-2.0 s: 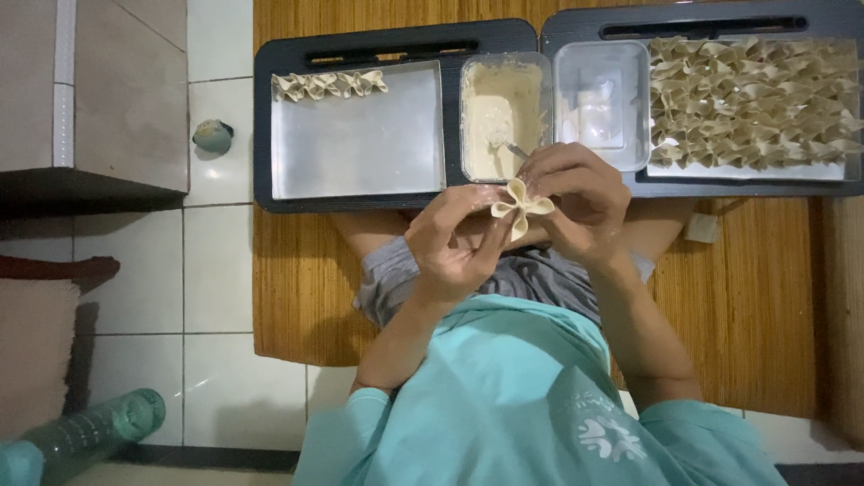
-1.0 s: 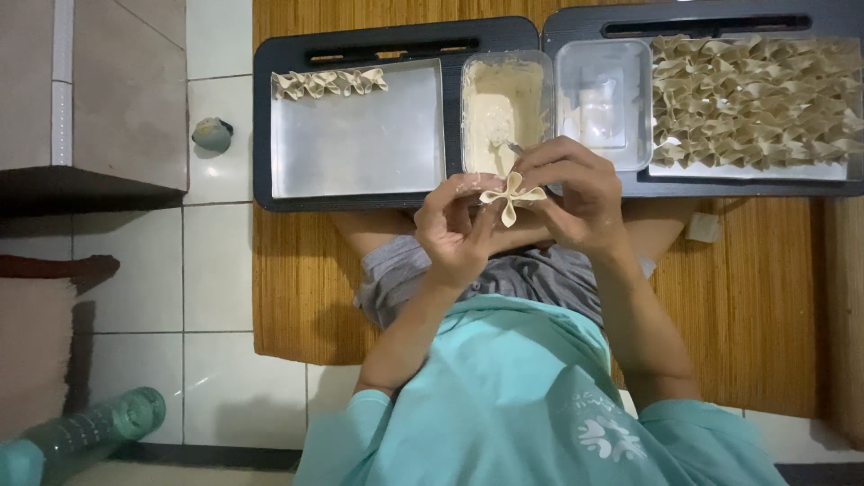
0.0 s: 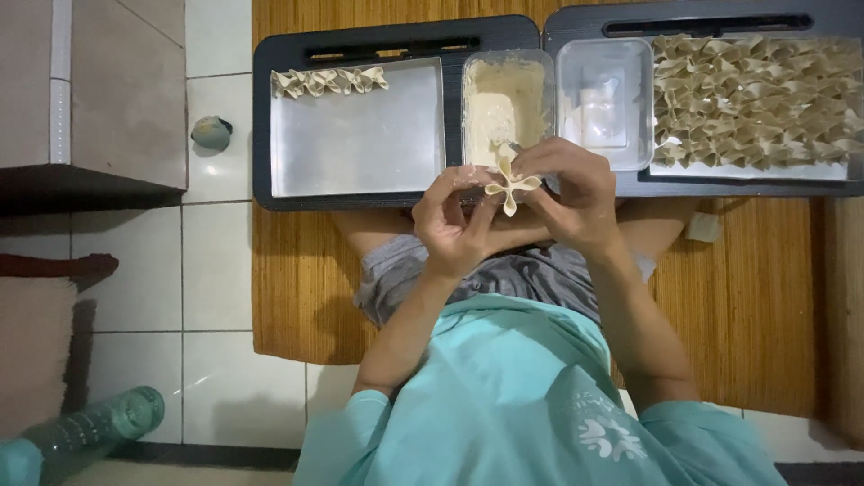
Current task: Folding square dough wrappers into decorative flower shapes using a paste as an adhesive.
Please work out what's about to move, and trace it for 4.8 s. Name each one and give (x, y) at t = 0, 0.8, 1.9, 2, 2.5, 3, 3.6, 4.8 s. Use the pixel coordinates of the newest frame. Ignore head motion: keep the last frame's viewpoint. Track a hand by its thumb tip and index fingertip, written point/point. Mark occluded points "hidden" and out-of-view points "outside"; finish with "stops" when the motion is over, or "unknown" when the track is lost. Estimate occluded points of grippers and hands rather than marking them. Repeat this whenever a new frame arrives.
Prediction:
flower-shaped folded dough wrapper: (510, 186) (418, 159) (378, 67) stops
left hand: (506, 189)/(475, 168) (420, 166)/(393, 160) (379, 157)/(362, 137) (381, 159)/(365, 139) (386, 157)/(370, 139) (395, 157)/(382, 134) (500, 159)/(500, 134) (591, 65)/(583, 82)
right hand: (514, 186)/(516, 179) (439, 167)/(434, 149) (403, 77)/(392, 48) (400, 73)/(394, 53) (401, 65)/(390, 48) (467, 32)/(466, 16) (614, 79)/(610, 62) (628, 39)/(618, 29)

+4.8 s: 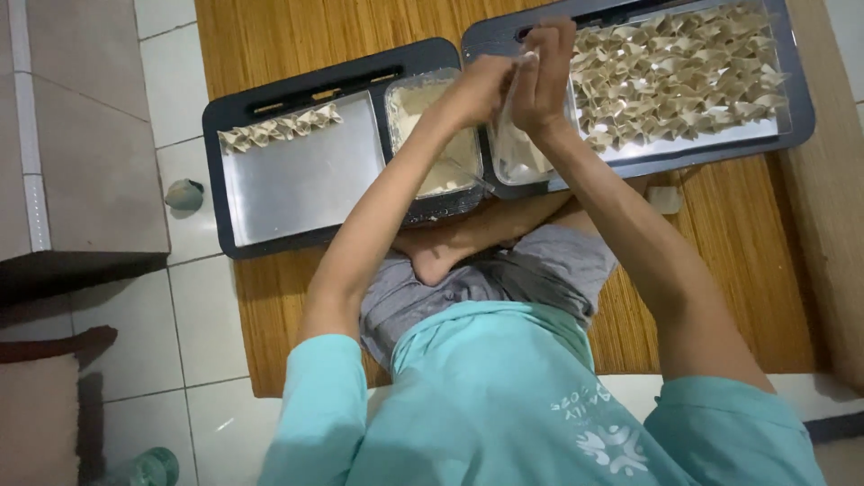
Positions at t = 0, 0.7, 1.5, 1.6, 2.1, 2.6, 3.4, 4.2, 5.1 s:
clear plastic container: (535, 111) (537, 115) (536, 116) (536, 116) (537, 116) (536, 117) (535, 120) (524, 128) (536, 125)
small stack of square dough wrappers: hidden hidden hidden hidden hidden hidden hidden (497, 60) (530, 113)
left hand: (519, 77)/(515, 93) (521, 114)/(520, 102) (491, 149)/(485, 133) (516, 141)/(507, 125) (522, 148)/(509, 128) (510, 112)/(496, 127) (501, 81)/(509, 55) (478, 48)/(469, 20) (394, 213)/(387, 187)
right hand: (529, 54)/(522, 46) (528, 54)/(521, 46) (529, 55)/(520, 51) (527, 54)/(519, 51) (529, 55)/(520, 52) (526, 60)/(520, 52) (526, 61)/(519, 57) (517, 58)/(503, 45) (524, 137)/(537, 106)

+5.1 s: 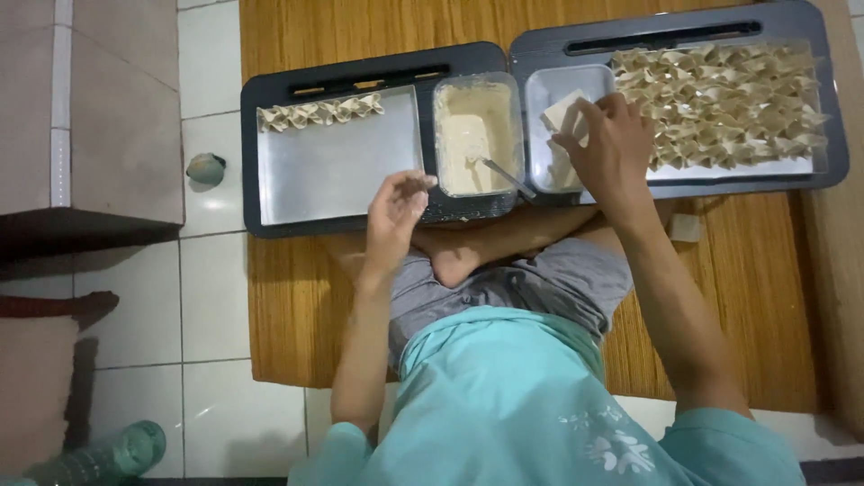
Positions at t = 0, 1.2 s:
left hand: (427, 197)/(423, 171) (425, 215)/(422, 192)
right hand: (559, 139)/(577, 110) (585, 120)/(595, 107)

